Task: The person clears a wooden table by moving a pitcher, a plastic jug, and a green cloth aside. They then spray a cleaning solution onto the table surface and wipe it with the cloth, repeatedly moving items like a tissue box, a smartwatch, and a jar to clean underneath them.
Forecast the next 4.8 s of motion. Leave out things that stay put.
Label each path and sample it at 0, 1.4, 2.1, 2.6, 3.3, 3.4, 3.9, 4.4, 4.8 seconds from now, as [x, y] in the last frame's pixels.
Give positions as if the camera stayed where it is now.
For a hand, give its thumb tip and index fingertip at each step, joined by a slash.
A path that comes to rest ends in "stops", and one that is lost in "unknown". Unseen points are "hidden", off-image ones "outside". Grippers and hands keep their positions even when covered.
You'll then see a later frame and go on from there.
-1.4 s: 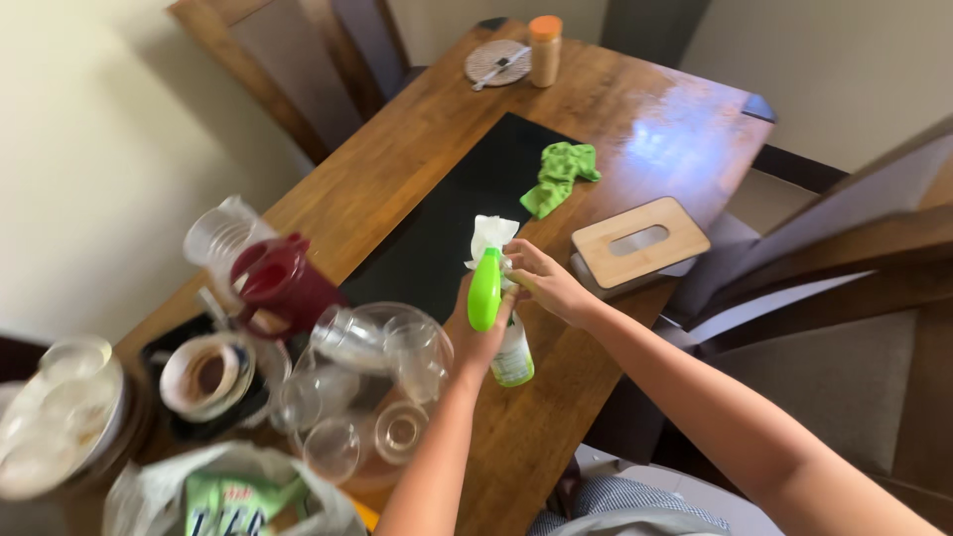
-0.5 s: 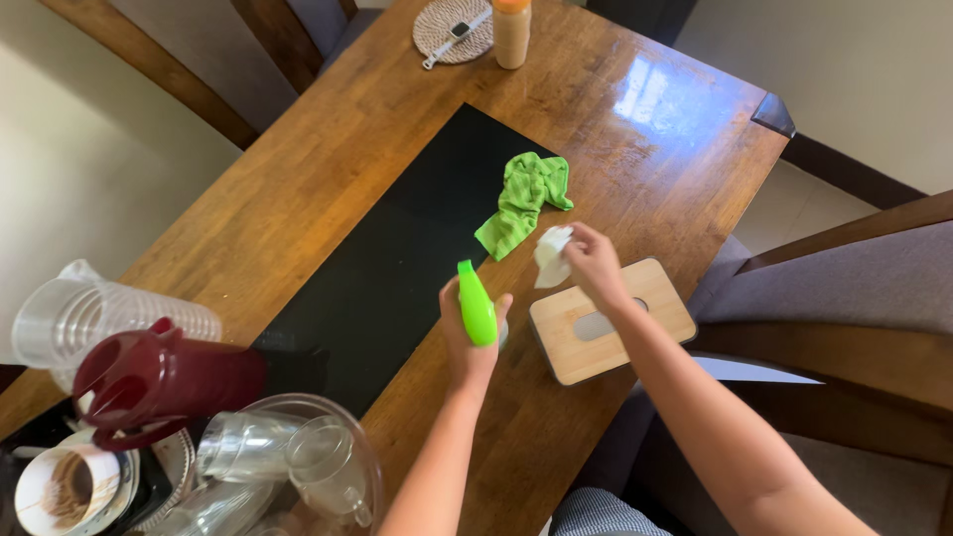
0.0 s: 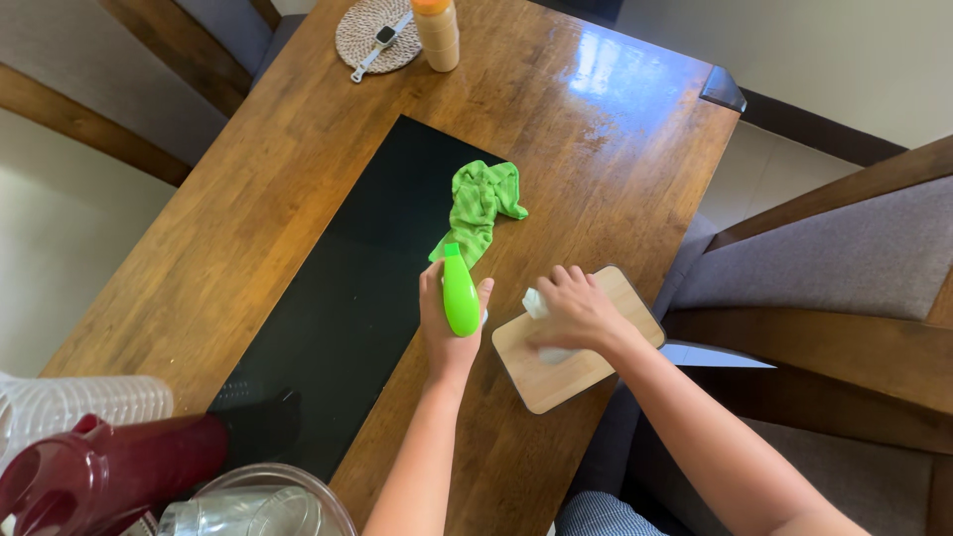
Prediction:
spray bottle with green trigger head: [463, 298] [488, 285] [525, 256] [499, 255] [535, 272] [534, 268] [530, 251] [497, 287] [465, 318]
crumpled white tissue: [536, 305] [613, 118] [541, 209] [448, 182] [465, 237] [485, 226] [438, 280] stops
tissue box with wooden lid: [576, 339] [659, 169] stops
green cloth: [479, 208] [479, 208] [479, 208] [479, 208] [479, 208] [479, 208] [478, 201] [368, 311] [319, 369]
left hand: [488, 284]/[453, 260] [521, 272]/[475, 249] [562, 272]/[503, 220] [450, 181]/[440, 155] [466, 206]/[466, 203] [468, 191]/[488, 196] [488, 210]/[478, 182] [357, 317]/[344, 317] [274, 375]/[275, 359]
right hand: [543, 340]/[547, 297] [611, 148]/[632, 110] [537, 232]/[526, 195] [465, 184]/[458, 164] [512, 276]/[501, 226] [512, 274]/[499, 207] [504, 247]/[492, 208] [464, 276]/[449, 252] [424, 313]/[422, 292]

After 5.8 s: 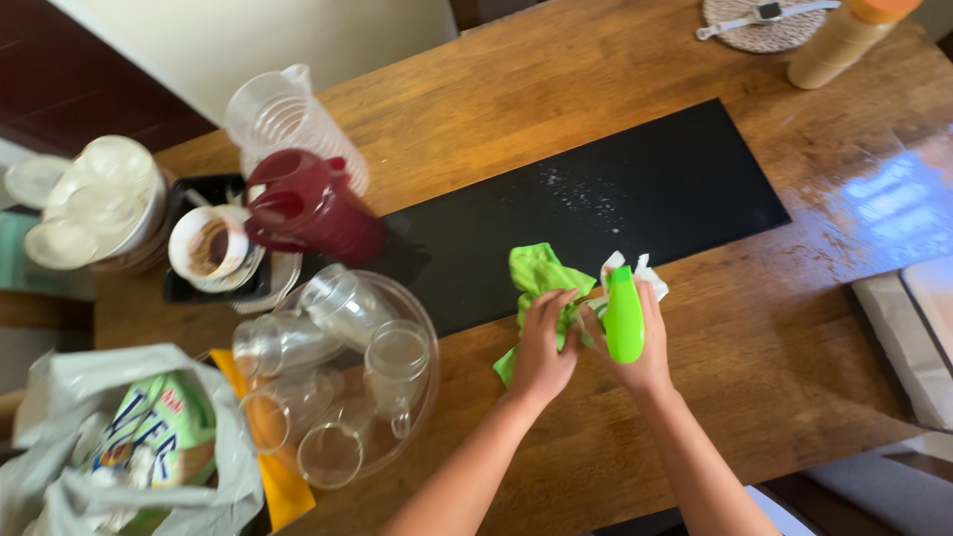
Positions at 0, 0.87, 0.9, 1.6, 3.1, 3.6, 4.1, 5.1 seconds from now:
spray bottle with green trigger head: [618, 316] [583, 306] stops
crumpled white tissue: [637, 275] [539, 265] [535, 268] [400, 156] [399, 163] [425, 226] hidden hidden
green cloth: [542, 290] [530, 308] stops
clear ribbed plastic jug: [290, 131] [290, 131] [290, 131] [290, 131] [264, 134] [280, 131] stops
left hand: [578, 327]/[574, 292] [487, 298]/[496, 259] [483, 294]/[492, 258] [273, 192]/[244, 161] [204, 141]/[210, 148] [185, 107]/[149, 98] [92, 304]/[64, 284] [7, 528]/outside
right hand: [583, 307]/[607, 269] [501, 292]/[505, 261] [497, 291]/[498, 261] [385, 158]/[390, 146] [395, 163]/[383, 156] [412, 222]/[415, 216] [196, 310]/[183, 296] [82, 489]/[51, 469]

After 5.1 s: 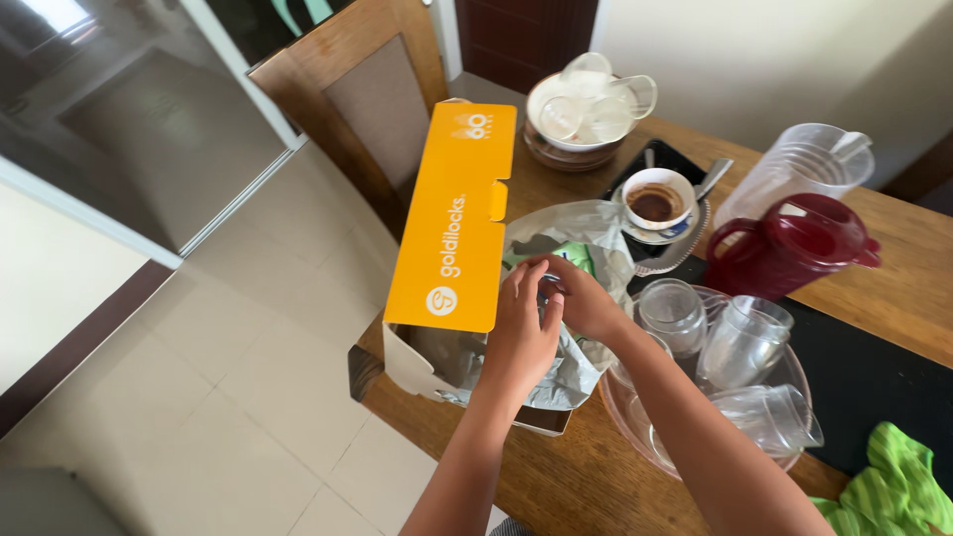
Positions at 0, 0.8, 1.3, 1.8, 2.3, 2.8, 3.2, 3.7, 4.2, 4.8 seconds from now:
green cloth: [890, 488] [890, 488] [855, 449] [880, 340] [941, 340] [907, 371] [935, 336] outside outside outside
left hand: [560, 298]/[546, 263] outside [856, 476]/[880, 427] [858, 348]/[879, 319] [939, 350]/[942, 324] [883, 370]/[875, 341] [920, 314]/[920, 312] outside outside outside
right hand: [544, 298]/[528, 266] outside outside outside outside outside outside outside outside outside

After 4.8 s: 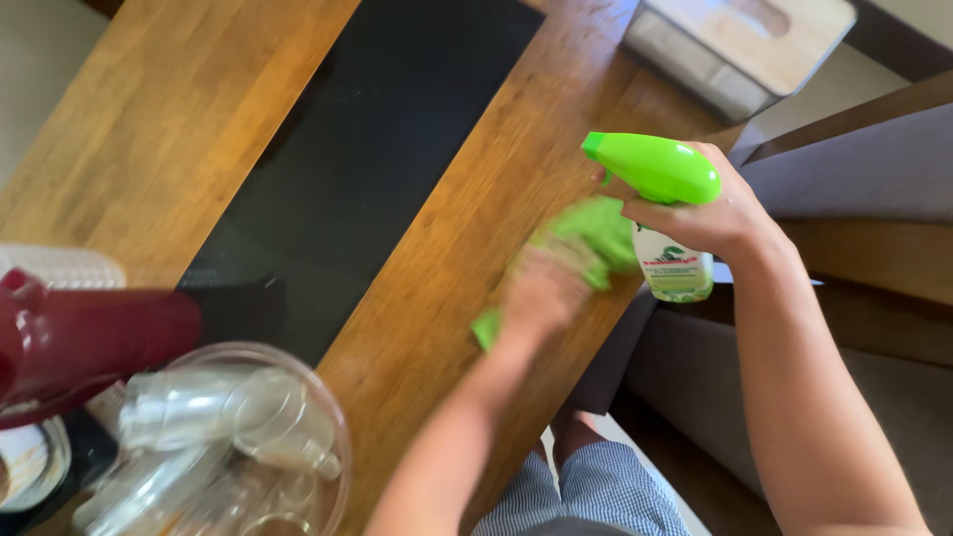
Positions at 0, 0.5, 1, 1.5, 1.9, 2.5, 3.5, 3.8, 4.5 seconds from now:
spray bottle with green trigger head: [666, 219] [498, 227] [361, 108] outside outside outside outside outside outside
green cloth: [573, 256] [463, 238] [228, 183] [383, 131] outside outside outside outside outside
left hand: [579, 286]/[578, 263] [485, 276]/[480, 238] [263, 179]/[228, 167] [379, 121]/[378, 89] outside outside outside outside [37, 79]/outside
right hand: [624, 214]/[600, 174] [473, 215]/[437, 172] [349, 106]/[313, 77] outside outside outside outside outside outside

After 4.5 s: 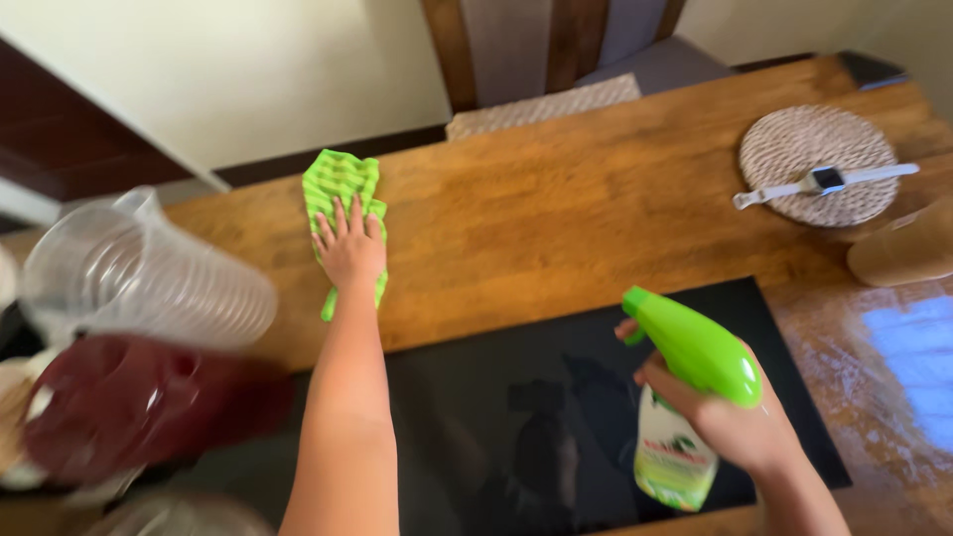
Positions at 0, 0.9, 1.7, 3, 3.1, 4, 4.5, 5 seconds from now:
spray bottle with green trigger head: [682, 405] outside outside outside outside outside outside outside
green cloth: [344, 208] outside outside outside outside outside stops
round clear tray of drinking glasses: [179, 521] [179, 521] [179, 521] [179, 521] [179, 521] outside outside outside
left hand: [373, 216]/[354, 194] outside outside outside outside outside outside outside
right hand: [650, 378]/[631, 331] outside outside outside outside outside outside outside

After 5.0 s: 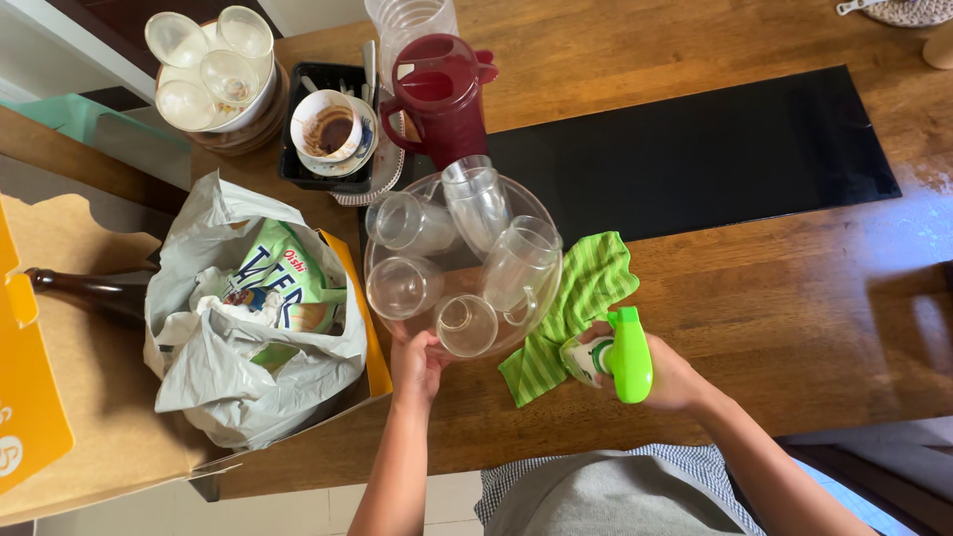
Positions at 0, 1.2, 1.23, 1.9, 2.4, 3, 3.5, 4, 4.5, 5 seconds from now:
spray bottle with green trigger head: [612, 357] outside outside outside [801, 245] [650, 220] [633, 171] [628, 165] [642, 173] [652, 142]
green cloth: [573, 308] [573, 308] [573, 308] [573, 308] [567, 325] [549, 230] [545, 210] [545, 217] [524, 176] [552, 165]
round clear tray of drinking glasses: [463, 261] [811, 200] [812, 203] [846, 190] stops
left hand: [434, 339]/[395, 297] [744, 237]/[723, 181] [746, 236]/[725, 180] [739, 213]/[716, 199] [595, 281]/[601, 254] [557, 250]/[556, 218] [553, 229]/[552, 197] [562, 239]/[560, 210] [543, 190]/[525, 175] [573, 179]/[572, 150]
right hand: [594, 385]/[582, 338] outside outside outside [772, 245]/[777, 220] [636, 215]/[636, 208] [614, 166]/[617, 160] [609, 164]/[612, 158] [623, 174]/[631, 160] [633, 150]/[636, 106]

